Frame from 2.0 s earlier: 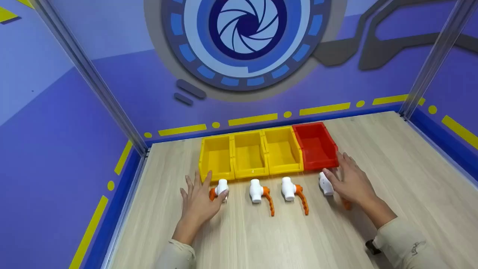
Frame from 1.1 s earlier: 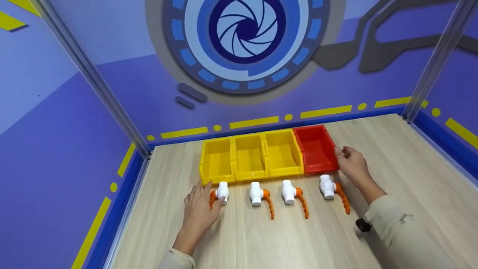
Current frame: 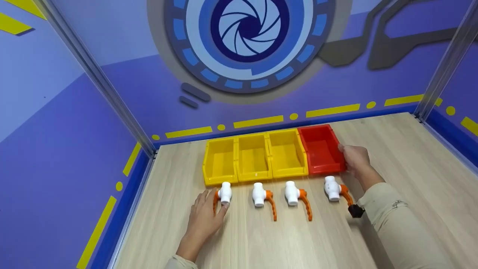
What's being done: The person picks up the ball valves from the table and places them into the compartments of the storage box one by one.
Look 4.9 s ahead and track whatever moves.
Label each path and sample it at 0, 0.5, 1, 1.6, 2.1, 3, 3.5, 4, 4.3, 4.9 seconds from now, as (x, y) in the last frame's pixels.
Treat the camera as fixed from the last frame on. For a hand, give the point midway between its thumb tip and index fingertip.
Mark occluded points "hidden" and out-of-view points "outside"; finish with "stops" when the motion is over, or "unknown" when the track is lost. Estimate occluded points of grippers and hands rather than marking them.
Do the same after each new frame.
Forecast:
white ball valve with orange handle: (224, 193) (224, 193) (224, 193) (225, 193) (225, 193) (225, 187) (223, 175) (222, 164) (223, 158) (227, 159)
left hand: (224, 199) (227, 199) (229, 195) (230, 194) (229, 197) (229, 192) (228, 180) (227, 168) (228, 163) (230, 164)

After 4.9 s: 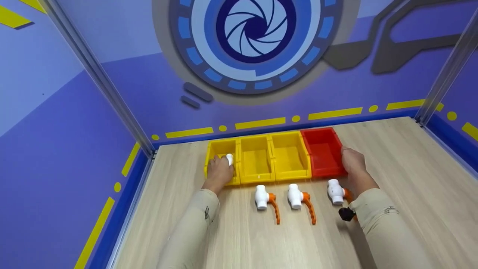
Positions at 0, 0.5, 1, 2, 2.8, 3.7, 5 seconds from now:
left hand: (232, 166) (233, 168) (232, 164) (234, 164) (233, 162) (235, 171) (251, 189)

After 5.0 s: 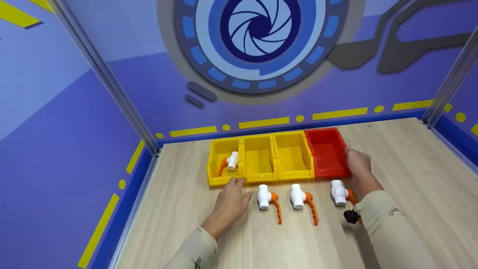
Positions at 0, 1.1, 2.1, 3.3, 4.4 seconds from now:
white ball valve with orange handle: (265, 197) (265, 197) (260, 191) (257, 166) (258, 164)
left hand: (253, 188) (275, 198) (267, 189) (264, 166) (266, 168)

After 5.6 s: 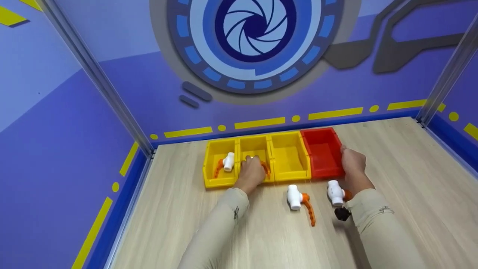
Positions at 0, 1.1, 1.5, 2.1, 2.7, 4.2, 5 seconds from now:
left hand: (263, 167) (261, 161) (259, 159) (260, 158) (261, 159) (250, 170) (211, 165)
right hand: (345, 152) (345, 152) (344, 152) (345, 152) (343, 151) (334, 157) (318, 173)

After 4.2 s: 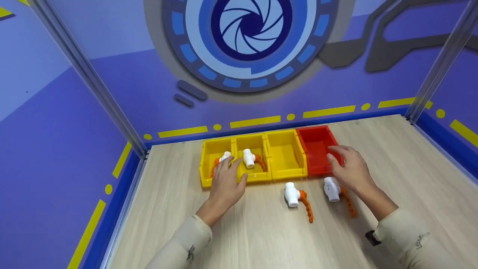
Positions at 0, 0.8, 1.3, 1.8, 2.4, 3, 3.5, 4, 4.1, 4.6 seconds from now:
left hand: (248, 168) (208, 165) (205, 166) stops
right hand: (330, 154) (315, 170) (311, 180) (307, 181) (295, 189) (291, 196) (293, 199) (293, 198) (292, 197) (291, 194)

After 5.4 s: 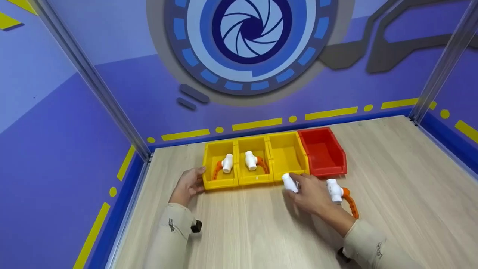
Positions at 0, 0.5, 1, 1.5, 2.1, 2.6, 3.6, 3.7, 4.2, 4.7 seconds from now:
white ball valve with orange handle: (292, 184) (288, 167) (286, 161) (282, 161) (281, 160) stops
right hand: (290, 185) (287, 168) (286, 165) (284, 168) (282, 167) (278, 160) stops

